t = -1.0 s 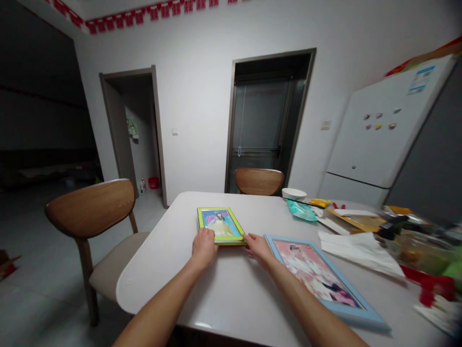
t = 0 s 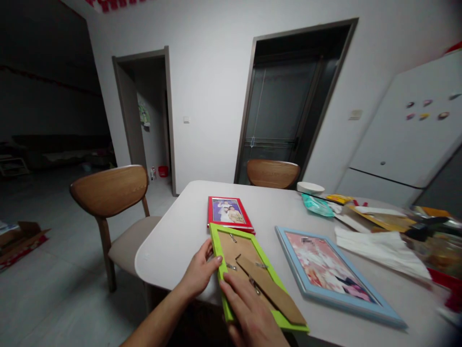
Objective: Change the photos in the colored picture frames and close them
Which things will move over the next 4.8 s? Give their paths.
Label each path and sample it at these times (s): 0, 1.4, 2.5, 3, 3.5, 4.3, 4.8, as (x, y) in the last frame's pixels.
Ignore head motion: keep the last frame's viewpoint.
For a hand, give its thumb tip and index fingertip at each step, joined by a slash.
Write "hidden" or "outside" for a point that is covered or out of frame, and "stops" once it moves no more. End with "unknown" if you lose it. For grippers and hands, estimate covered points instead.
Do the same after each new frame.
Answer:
green picture frame: (249, 272) (233, 276) (233, 278) (233, 278) (237, 279) (244, 314) (242, 281)
brown backing board of green frame: (249, 267) (228, 270) (221, 273) (224, 274) (233, 276) (216, 260) (183, 265)
left hand: (225, 259)/(223, 239) (209, 283)/(206, 252) (209, 285)/(207, 254) (210, 285)/(210, 253) (210, 285)/(210, 254) (209, 257)/(210, 257) (171, 253)/(171, 253)
right hand: (237, 321)/(217, 283) (239, 279)/(234, 278) (224, 253)/(222, 253) (229, 243)/(227, 244) (229, 245)/(227, 243) (229, 269)/(225, 255) (260, 270)/(260, 255)

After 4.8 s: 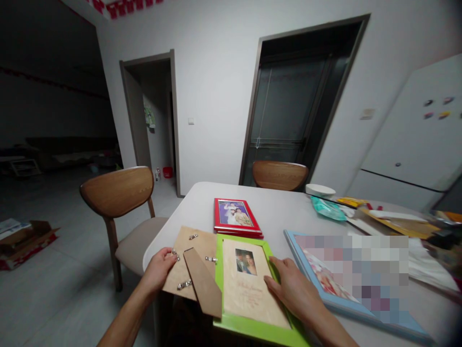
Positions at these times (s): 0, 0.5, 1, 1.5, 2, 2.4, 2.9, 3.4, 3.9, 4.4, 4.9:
green picture frame: (251, 284) (261, 279) (261, 278) (264, 284) (250, 281) (253, 284) (253, 284) (251, 292) (253, 286) (252, 281) (253, 279)
brown backing board of green frame: (193, 267) (178, 264) (178, 264) (178, 264) (178, 264) (178, 264) (178, 264) (178, 264) (178, 264) (178, 264) (185, 269)
photo of woman in yellow dress: (250, 280) (259, 275) (227, 267) (221, 272) (216, 271) (214, 269) (215, 236) (266, 266) (257, 280) (250, 276) (254, 277)
left hand: (179, 254)/(179, 254) (221, 282)/(218, 255) (216, 265)/(220, 239) (198, 288)/(199, 268) (212, 314)/(222, 280) (210, 308)/(223, 277) (201, 256)/(209, 240) (239, 333)/(228, 275) outside/(229, 281) (232, 346)/(237, 299) (172, 294)/(177, 265)
right hand: (270, 274)/(269, 259) (283, 263)/(284, 245) (282, 258)/(284, 241) (282, 269)/(282, 256) (264, 265)/(261, 252) (237, 268)/(237, 248) (233, 259)/(226, 257) (279, 249)/(268, 243) (270, 262)/(260, 247) (261, 261)/(260, 250) (208, 278)/(206, 265)

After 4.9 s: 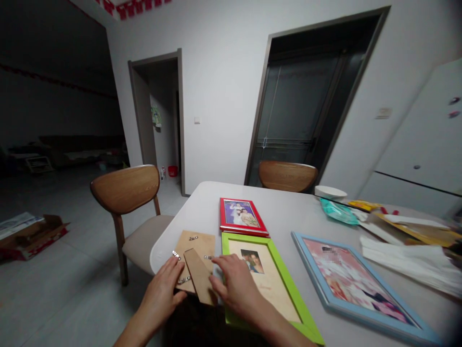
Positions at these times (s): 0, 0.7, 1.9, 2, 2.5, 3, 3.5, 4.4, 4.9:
green picture frame: (261, 281) (261, 281) (256, 277) (256, 277) (255, 277) (254, 274) (252, 276) (249, 281) (253, 280)
brown backing board of green frame: (195, 265) (246, 274) (266, 276) (266, 276) (261, 278) (254, 272) (250, 267) (239, 274) (252, 275)
left hand: (178, 291)/(183, 262) (253, 320)/(249, 288) (249, 340)/(244, 307) (249, 338)/(244, 305) (245, 332)/(242, 305) (243, 328)/(239, 304) (241, 328)/(237, 305) (238, 333)/(235, 307) (256, 341)/(259, 301)
right hand: (214, 276)/(212, 264) (278, 304)/(264, 283) (273, 263)/(267, 265) (274, 265)/(267, 266) (272, 279)/(263, 269) (263, 314)/(250, 307) (233, 267)/(229, 271) (240, 240)/(243, 243) (269, 239)/(264, 239)

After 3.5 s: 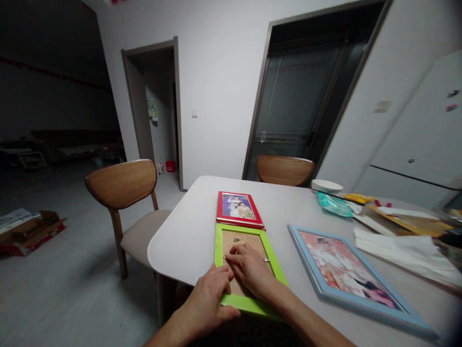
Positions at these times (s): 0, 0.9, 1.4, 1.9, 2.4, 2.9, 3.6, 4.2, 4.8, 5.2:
green picture frame: (248, 267) (245, 272) (249, 271) (277, 253) (352, 264) (346, 269) stops
brown backing board of green frame: (245, 258) (241, 269) (249, 268) hidden hidden hidden hidden hidden hidden hidden
red picture frame: (239, 208) (239, 208) (239, 208) (239, 208) (239, 208) (241, 207) (259, 233) (250, 267) (244, 266) (245, 267)
purple family photo: (238, 207) (238, 207) (238, 207) (238, 207) (238, 207) (240, 206) (253, 233) hidden hidden hidden
left hand: (237, 317)/(233, 296) (234, 322)/(231, 297) (251, 329)/(254, 291) (295, 269)/(271, 239) (337, 294)/(326, 260) (239, 229)/(235, 212) (255, 247)/(246, 223) (223, 261)/(218, 236) (219, 270)/(216, 241) (218, 269)/(215, 242)
right hand: (229, 259)/(225, 264) (237, 233)/(240, 236) (265, 232)/(260, 231) (289, 254)/(276, 241) (376, 257)/(371, 249) (285, 232)/(282, 222) (279, 237)/(275, 218) (228, 304)/(214, 277) (266, 259)/(259, 254) (262, 253)/(256, 253)

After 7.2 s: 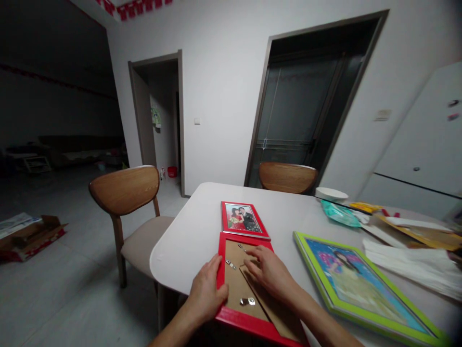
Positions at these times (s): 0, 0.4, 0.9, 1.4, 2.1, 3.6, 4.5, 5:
red picture frame: (253, 282) (254, 282) (261, 288) (260, 284) (269, 275) (268, 282) (267, 290) (268, 286)
brown backing board of red frame: (249, 280) (251, 279) (215, 260) (200, 268) stops
purple family photo: hidden hidden (259, 282) (258, 280) (250, 248) (222, 258) (268, 276) (264, 277)
left hand: (223, 283)/(222, 255) (228, 282)/(223, 257) (196, 249)/(194, 254) (179, 257)/(178, 247) (259, 280)/(265, 255) (221, 288)/(232, 258) (252, 323)/(247, 281) (259, 340)/(254, 304)
right hand: (247, 260)/(245, 253) (260, 281)/(253, 263) (260, 262)/(256, 250) (282, 272)/(279, 253) (282, 254)/(284, 237) (237, 252)/(238, 228) (277, 258)/(268, 246) (273, 257)/(271, 253)

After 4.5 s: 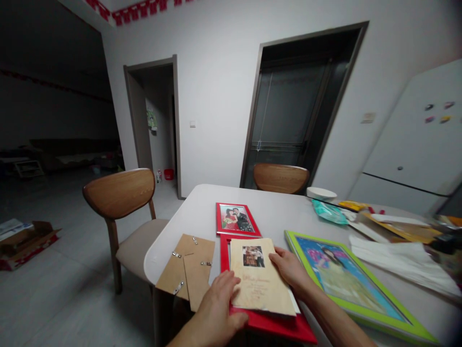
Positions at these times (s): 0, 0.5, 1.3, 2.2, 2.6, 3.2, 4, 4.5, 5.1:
red picture frame: (256, 287) (256, 283) (251, 278) (251, 278) (246, 275) (248, 274) (246, 276) (244, 276) (240, 275)
brown backing board of red frame: (189, 268) (189, 268) (191, 261) (248, 272) (246, 270) (247, 272) (244, 274) (242, 271) (235, 272)
left hand: (243, 320)/(239, 281) (249, 337)/(246, 302) (176, 295)/(181, 269) (248, 308)/(243, 283) (248, 336)/(241, 292) (242, 325)/(237, 297) (242, 326)/(236, 288) (241, 329)/(236, 297) (239, 329)/(235, 298)
right hand: (268, 257)/(260, 246) (265, 256)/(263, 253) (189, 298)/(192, 275) (274, 298)/(260, 278) (267, 297)/(255, 279) (263, 268)/(258, 269) (271, 267)/(263, 260) (229, 265)/(226, 269) (236, 240)/(238, 245)

